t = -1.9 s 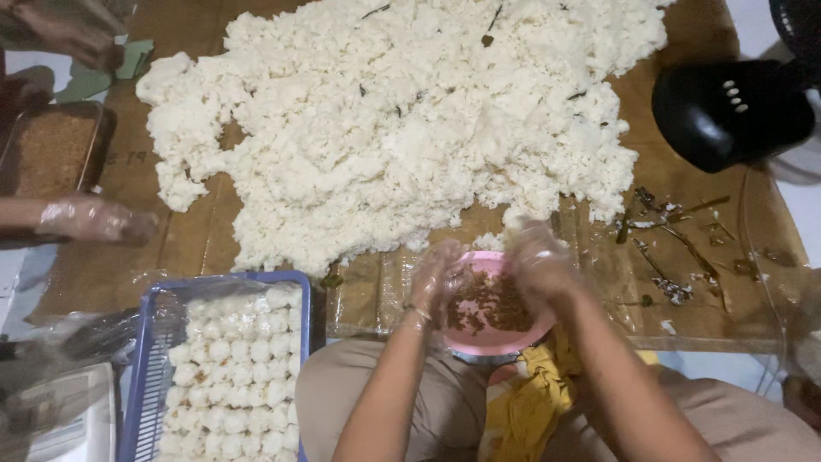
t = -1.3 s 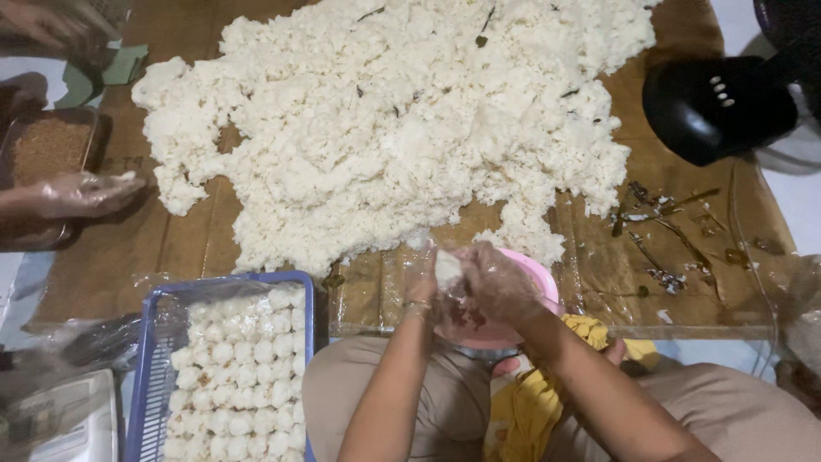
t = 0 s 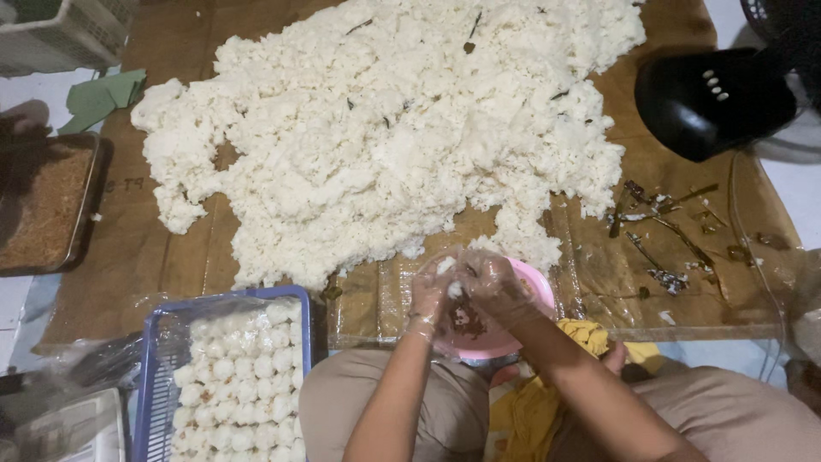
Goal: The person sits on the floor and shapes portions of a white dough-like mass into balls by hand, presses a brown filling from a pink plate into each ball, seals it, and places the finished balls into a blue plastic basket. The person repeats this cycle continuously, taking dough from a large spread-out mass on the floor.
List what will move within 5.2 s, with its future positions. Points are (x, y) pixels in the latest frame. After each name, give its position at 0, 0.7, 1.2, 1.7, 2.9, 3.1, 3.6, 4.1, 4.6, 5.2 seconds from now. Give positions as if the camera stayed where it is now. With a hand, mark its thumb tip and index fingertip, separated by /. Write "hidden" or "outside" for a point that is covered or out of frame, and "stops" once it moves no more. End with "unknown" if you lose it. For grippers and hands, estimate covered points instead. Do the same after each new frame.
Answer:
white rice ball: (449, 273) (463, 271) (473, 270) hidden (426, 271) (255, 292) hidden hidden hidden hidden
left hand: (458, 269)/(454, 251) (422, 257)/(450, 256) (448, 259)/(456, 260) (444, 253)/(444, 256) (420, 261)/(419, 246) (266, 286)/(249, 281) (291, 307)/(277, 313) (459, 254)/(460, 246) (446, 254)/(448, 245) (439, 253)/(468, 248)
right hand: (463, 262)/(463, 265) (445, 288)/(445, 269) (458, 271)/(458, 258) (445, 291)/(437, 283) (532, 263)/(528, 238) (541, 270)/(542, 245) (552, 249)/(548, 208) (536, 222)/(545, 205) (520, 250)/(521, 241) (455, 284)/(447, 262)

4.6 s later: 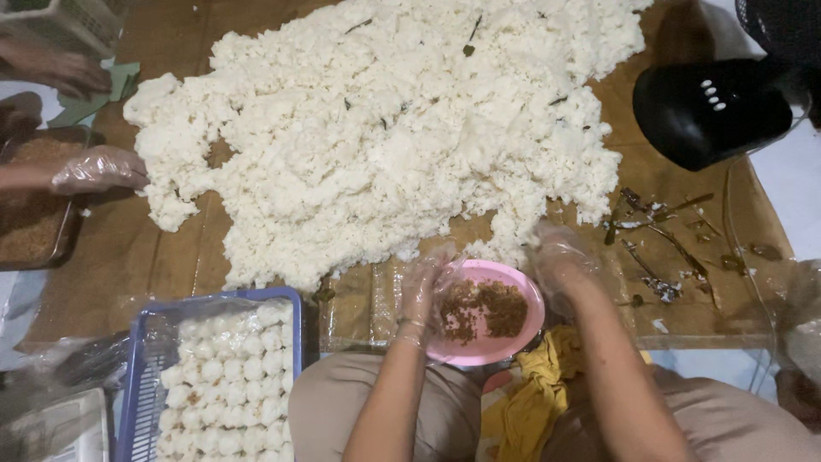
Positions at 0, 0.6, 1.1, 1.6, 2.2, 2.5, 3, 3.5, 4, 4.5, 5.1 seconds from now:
white rice ball: hidden (448, 286) (436, 270) (444, 278) (460, 281) hidden hidden hidden (440, 256) (353, 277) (224, 309)
left hand: (440, 256)/(442, 247) (433, 255)/(462, 250) (440, 257)/(428, 249) (434, 266)/(440, 258) (435, 261)/(458, 250) (448, 260)/(472, 277) (475, 278)/(475, 263) (446, 236)/(467, 248) (431, 234)/(447, 251) (462, 245)/(465, 266) (236, 294)/(226, 287)
right hand: (514, 253)/(516, 244) (448, 287)/(441, 264) (446, 330)/(448, 298) (451, 284)/(448, 281) (482, 286)/(469, 274) (478, 316)/(470, 299) (466, 303)/(466, 291) (465, 281)/(453, 259) (483, 256)/(483, 223) (477, 262)/(449, 249) (530, 238)/(527, 228)

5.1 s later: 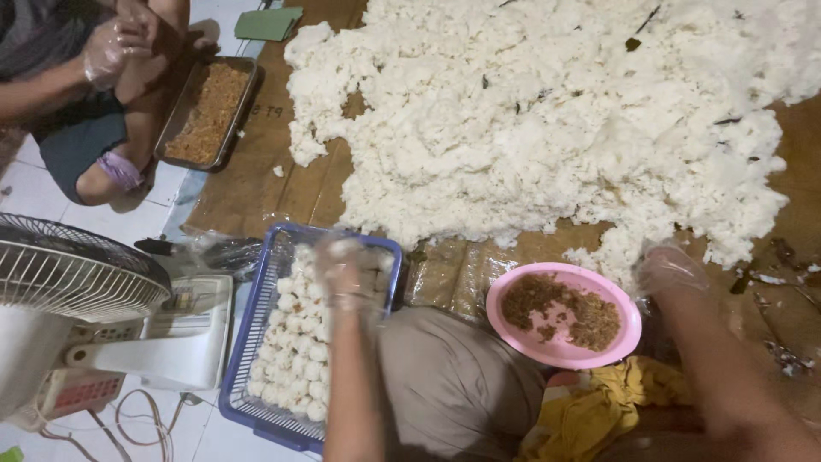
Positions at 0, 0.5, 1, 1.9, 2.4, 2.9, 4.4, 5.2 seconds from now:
left hand: (354, 240)/(346, 231) (374, 254)/(363, 261) (490, 239)/(489, 233) (515, 264)/(522, 257) (517, 258)/(546, 266) (525, 271)/(504, 243) (526, 263)/(546, 286) (544, 259)/(551, 265)
right hand: (642, 265)/(641, 253) (654, 285)/(660, 263) (644, 270)/(652, 259) (627, 293)/(635, 283) (546, 294)/(549, 266) (534, 346)/(521, 313) (550, 297)/(549, 282) (552, 284)/(542, 277)

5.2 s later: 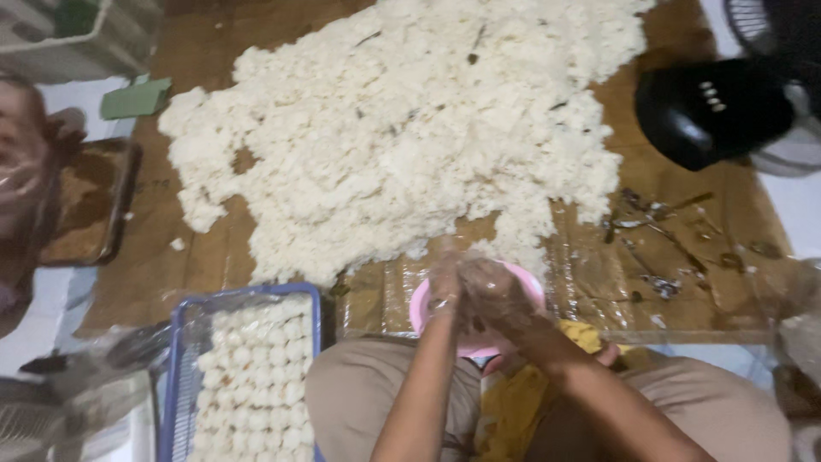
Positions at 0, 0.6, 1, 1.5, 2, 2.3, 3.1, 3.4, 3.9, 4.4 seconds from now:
white rice ball: hidden hidden hidden hidden hidden hidden (447, 284) (441, 278) (457, 278) (457, 271)
left hand: (459, 255)/(468, 259) (264, 287)/(258, 290) (285, 317)/(278, 320) (356, 247)/(347, 239) (446, 253)/(447, 246) (447, 259)/(448, 250) (432, 259)/(451, 265) (443, 271)/(440, 263) (452, 271)/(459, 254) (449, 265)/(456, 251)
right hand: (460, 274)/(452, 270) (531, 272)/(519, 272) (549, 301)/(534, 262) (550, 251)/(568, 234) (551, 231)/(552, 217) (546, 244)/(545, 237) (463, 294)/(459, 274) (468, 347)/(470, 321) (470, 283)/(470, 280) (484, 281)/(484, 286)

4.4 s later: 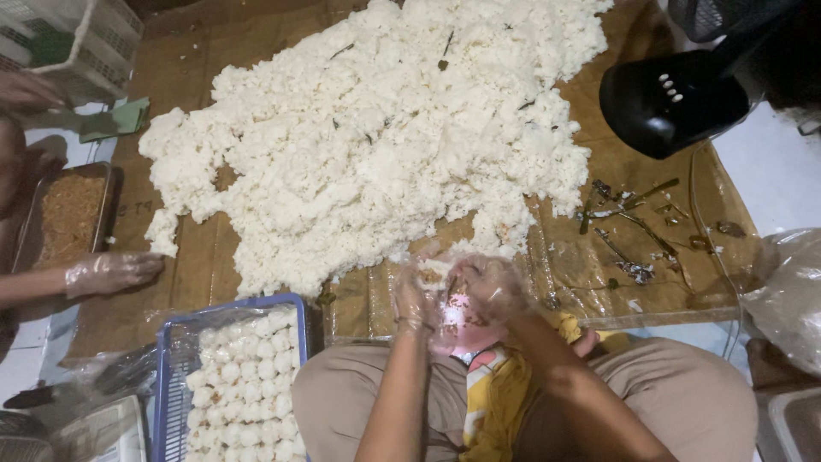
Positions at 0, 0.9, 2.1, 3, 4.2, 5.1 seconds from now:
white rice ball: (434, 272) (441, 270) (239, 320) hidden hidden hidden
left hand: (424, 267)/(430, 252) (418, 249)/(441, 255) (259, 309)/(245, 305) (299, 272)/(275, 268) (422, 274)/(427, 261) (431, 249)/(427, 242)
right hand: (461, 279)/(461, 284) (444, 263)/(441, 260) (525, 238)/(532, 229) (524, 273)/(529, 217) (443, 285)/(445, 285) (438, 272)/(435, 267)

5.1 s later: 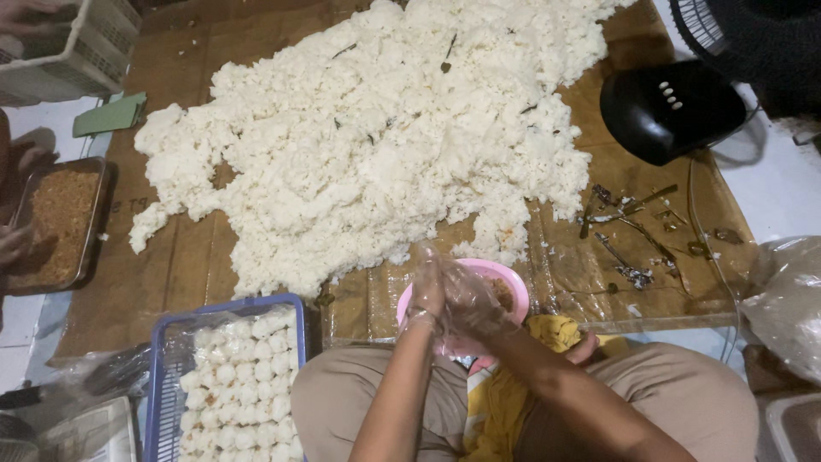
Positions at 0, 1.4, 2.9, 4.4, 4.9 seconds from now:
left hand: (433, 250)/(428, 244) (342, 278)/(344, 280) (427, 233)/(458, 234) (431, 270)/(425, 254) (408, 253)/(442, 260)
right hand: (441, 274)/(438, 268) (504, 250)/(505, 240) (452, 273)/(442, 260) (449, 273)/(449, 273) (433, 289)/(427, 272)

